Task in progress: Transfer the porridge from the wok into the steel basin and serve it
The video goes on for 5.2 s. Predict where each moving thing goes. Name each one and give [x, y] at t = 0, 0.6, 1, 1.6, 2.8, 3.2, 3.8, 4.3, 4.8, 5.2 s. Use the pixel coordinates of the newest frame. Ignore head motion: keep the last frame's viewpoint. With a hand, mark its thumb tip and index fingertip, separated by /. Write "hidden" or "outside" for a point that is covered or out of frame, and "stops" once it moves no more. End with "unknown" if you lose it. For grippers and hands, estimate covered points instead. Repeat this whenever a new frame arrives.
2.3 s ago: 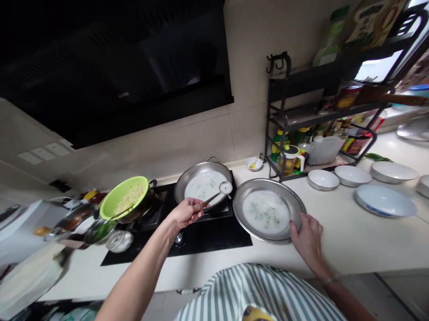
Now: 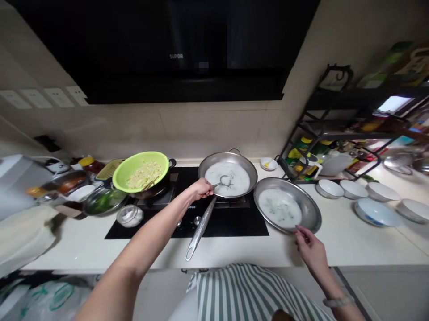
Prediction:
small steel ladle: [220, 184] [224, 184] [231, 181] [235, 182] [264, 186] [269, 197] [245, 178] [232, 185] stops
left hand: [216, 190]/[214, 192] [219, 191]/[218, 192] [223, 191]/[223, 191] [224, 192]/[225, 192] [250, 194]/[253, 195] [254, 208]/[256, 211] [239, 188]/[237, 191] [226, 192]/[225, 193] stops
right hand: [296, 231]/[294, 227] [294, 219]/[291, 216] unknown

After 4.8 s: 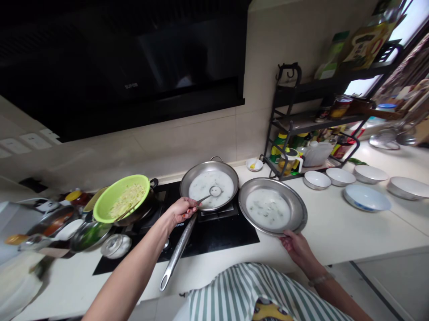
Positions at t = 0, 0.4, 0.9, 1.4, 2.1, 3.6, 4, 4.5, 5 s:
small steel ladle: [208, 196] [210, 196] [229, 192] [249, 205] [217, 186] [209, 192] [211, 194] [235, 190] [248, 203]
left hand: [200, 205]/[201, 205] [201, 205]/[202, 205] [215, 204]/[219, 203] [236, 217]/[240, 222] [211, 198]/[212, 199] [199, 202]/[202, 200] [201, 203]/[204, 202] [219, 200]/[225, 200] [236, 214]/[239, 218]

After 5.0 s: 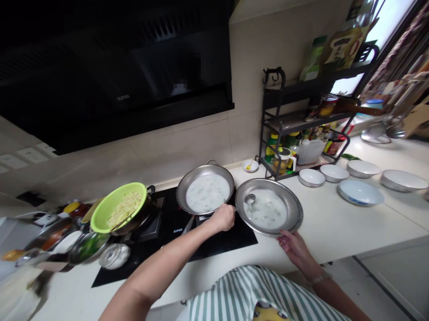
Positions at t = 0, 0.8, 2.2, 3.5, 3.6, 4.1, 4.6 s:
small steel ladle: [243, 204] [200, 200] [209, 198] [233, 193] [221, 189] [210, 197] [208, 197]
left hand: [231, 217]/[235, 220] [195, 210]/[193, 214] [198, 208]/[202, 207] [226, 207]/[226, 209] [216, 204]/[216, 205] [205, 206]/[206, 207] [200, 206]/[202, 205]

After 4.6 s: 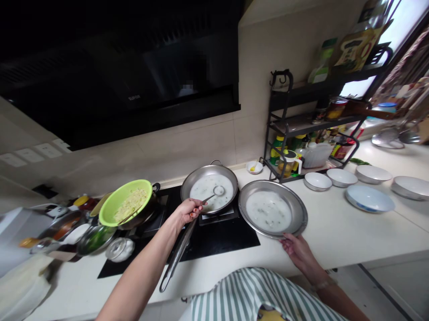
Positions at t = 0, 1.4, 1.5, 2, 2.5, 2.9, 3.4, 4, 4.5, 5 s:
small steel ladle: [212, 196] [248, 206] [249, 205] [236, 190] [208, 201] [209, 200] [209, 201] [217, 197] [245, 207] [247, 206]
left hand: [204, 205]/[206, 204] [238, 218]/[241, 222] [239, 223]/[242, 225] [228, 205]/[229, 208] [201, 212]/[198, 215] [202, 207]/[201, 208] [200, 209]/[201, 209] [207, 208]/[209, 207] [233, 218]/[237, 222] [238, 221]/[240, 224]

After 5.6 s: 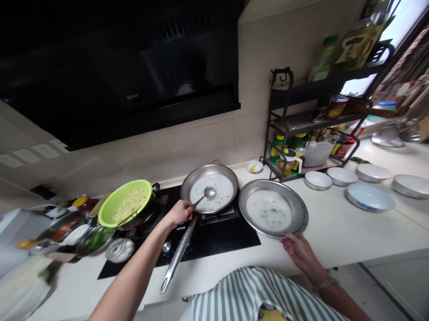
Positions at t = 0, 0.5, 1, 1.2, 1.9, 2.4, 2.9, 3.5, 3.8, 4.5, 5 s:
small steel ladle: [203, 197] [205, 201] [210, 200] [211, 199] [242, 204] [251, 203] [205, 192] [205, 196] [209, 196] [228, 194] [249, 205]
left hand: [199, 208]/[195, 213] [197, 210]/[197, 211] [200, 210]/[201, 210] [202, 209]/[202, 210] [231, 213]/[233, 215] [236, 223]/[241, 224] [201, 203]/[202, 206] [201, 203]/[200, 204] [201, 206]/[203, 205] [216, 207]/[220, 206] [241, 221]/[242, 226]

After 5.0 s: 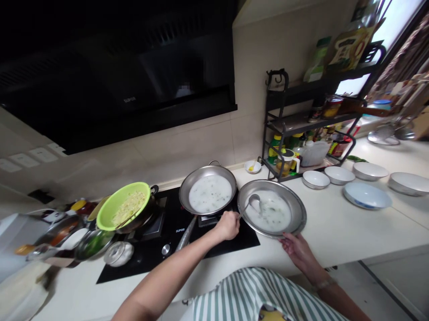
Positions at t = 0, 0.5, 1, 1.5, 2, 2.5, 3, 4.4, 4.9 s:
small steel ladle: [247, 206] [246, 201] [201, 196] [206, 198] [208, 198] [210, 197] [237, 202] [208, 202] [207, 200]
left hand: [239, 222]/[241, 227] [236, 216]/[238, 219] [199, 208]/[199, 210] [200, 206]/[201, 206] [199, 208]/[202, 206] [201, 208]/[205, 206] [228, 213]/[230, 213] [202, 212]/[201, 214] [199, 209]/[201, 208]

